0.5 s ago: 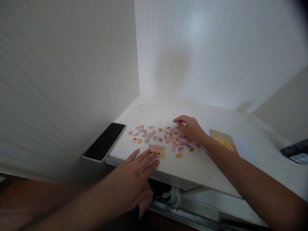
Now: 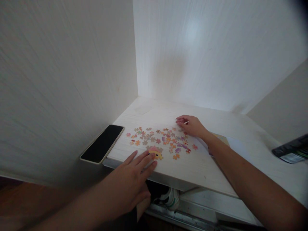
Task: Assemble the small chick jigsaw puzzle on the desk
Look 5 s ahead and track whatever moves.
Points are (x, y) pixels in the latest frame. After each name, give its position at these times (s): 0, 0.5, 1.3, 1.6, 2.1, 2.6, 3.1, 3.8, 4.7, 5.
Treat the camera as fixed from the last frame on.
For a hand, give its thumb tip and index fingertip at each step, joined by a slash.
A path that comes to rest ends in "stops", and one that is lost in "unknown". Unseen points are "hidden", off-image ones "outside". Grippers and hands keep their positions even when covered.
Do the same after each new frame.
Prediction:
grey-green puzzle piece: (152, 133) (152, 133) hidden hidden hidden (147, 131) (142, 139) (144, 151) (146, 152) (146, 153)
left hand: (147, 192)/(158, 165) (147, 192)/(159, 165) (141, 140)/(146, 136) (151, 134)/(153, 132) (150, 133)/(154, 133) (148, 132)/(152, 132) (146, 141)/(143, 135) (142, 152)/(146, 155) (145, 157)/(149, 157) (145, 158)/(149, 158)
right hand: (180, 123)/(177, 121) (178, 127)/(176, 126) (176, 126)/(177, 128) stops

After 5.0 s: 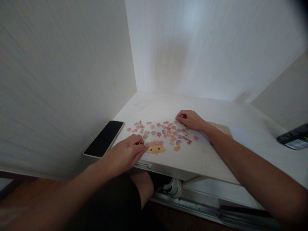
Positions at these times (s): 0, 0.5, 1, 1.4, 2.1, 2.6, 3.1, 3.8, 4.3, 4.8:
left hand: (145, 151)/(150, 151) (145, 151)/(150, 149) (154, 160)/(157, 151) (152, 158)/(155, 150) (152, 160)/(156, 149) (152, 160)/(155, 150) (153, 159)/(155, 151) (155, 151)/(158, 145) (174, 143)/(177, 141) (166, 138)/(171, 140)
right hand: (177, 119)/(178, 120) (176, 121)/(176, 121) (183, 119)/(179, 119) (185, 120)/(180, 120) (183, 125)/(181, 122) (184, 128)/(181, 122) (178, 122)/(179, 122) (176, 134)/(175, 133) (180, 135)/(177, 135) (182, 135)/(177, 133)

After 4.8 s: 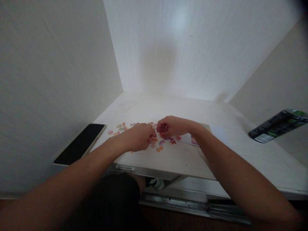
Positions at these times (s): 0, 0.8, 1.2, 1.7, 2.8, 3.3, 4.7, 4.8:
orange-pink puzzle piece: hidden hidden (147, 138) (152, 135) (146, 127) (145, 129) (146, 131) (147, 132)
orange-yellow puzzle piece: hidden hidden (156, 132) (155, 130) (148, 126) (147, 128) (148, 130) (148, 131)
left hand: (149, 140)/(154, 141) (144, 140)/(151, 138) (143, 139)/(146, 142) (146, 141)/(152, 142) (146, 126)/(144, 126) (146, 126)/(143, 127) (150, 131)/(145, 129) (150, 132)/(147, 129)
right hand: (165, 135)/(160, 134) (164, 136)/(158, 134) (164, 136)/(157, 134) (160, 134)/(157, 132) (149, 130)/(150, 127) (148, 131)/(148, 128) (148, 132)/(149, 129) (149, 130)/(151, 129)

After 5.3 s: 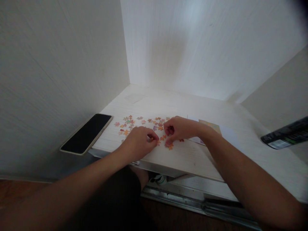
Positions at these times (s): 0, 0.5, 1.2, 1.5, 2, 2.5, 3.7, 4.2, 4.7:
light orange puzzle piece: hidden hidden hidden hidden hidden hidden (162, 130) (158, 132) (159, 136)
left hand: (156, 141)/(159, 143) (157, 143)/(157, 144) (158, 165)/(158, 147) stops
right hand: (166, 146)/(170, 138) (165, 140)/(166, 137) (164, 135)/(159, 137) (162, 138)/(161, 138) (162, 139)/(161, 140) (159, 138)/(159, 138) (163, 133)/(163, 132) (161, 134)/(157, 133) (160, 135)/(159, 135)

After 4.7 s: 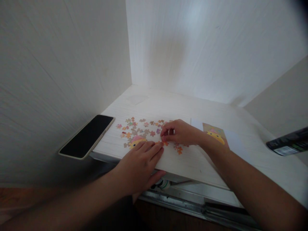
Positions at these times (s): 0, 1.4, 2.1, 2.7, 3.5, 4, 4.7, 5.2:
light orange puzzle piece: (163, 139) (161, 136) (155, 141) (162, 144) (165, 143) (165, 143) (165, 143) hidden
yellow-pink puzzle piece: hidden hidden hidden hidden hidden hidden (182, 134) (155, 136)
left hand: (164, 172)/(164, 151) (154, 146)/(153, 139) (153, 144)/(156, 140) (158, 153)/(161, 154) (160, 158)/(162, 155) (160, 160)/(164, 155) (158, 157)/(164, 152) (154, 140)/(153, 135)
right hand: (164, 139)/(162, 138) (161, 136)/(162, 133) (158, 143)/(158, 140) (164, 142)/(162, 141) (173, 121)/(174, 121) (183, 126)/(184, 126) (183, 136)/(183, 132) (156, 137)/(157, 136)

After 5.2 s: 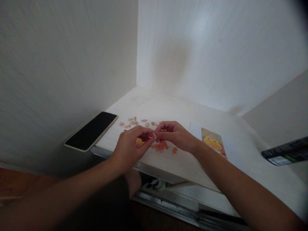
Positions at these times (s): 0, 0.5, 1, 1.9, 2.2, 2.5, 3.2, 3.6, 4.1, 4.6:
yellow-pink puzzle piece: (155, 135) (155, 136) (156, 135) (155, 146) (156, 147) (160, 144) (163, 146) stops
left hand: (154, 139)/(154, 134) (154, 139)/(153, 132) (152, 140)/(155, 134) (152, 151)/(156, 150) (153, 151)/(157, 149) (157, 148)/(161, 145) (159, 160)/(163, 155) stops
right hand: (156, 137)/(157, 135) (157, 138)/(159, 138) (158, 137)/(159, 138) (159, 148)/(157, 144) (162, 144)/(159, 143) (162, 146)/(160, 141) (169, 150)/(169, 147) (168, 154)/(170, 149) (167, 152)/(166, 150) (166, 148)/(165, 148)

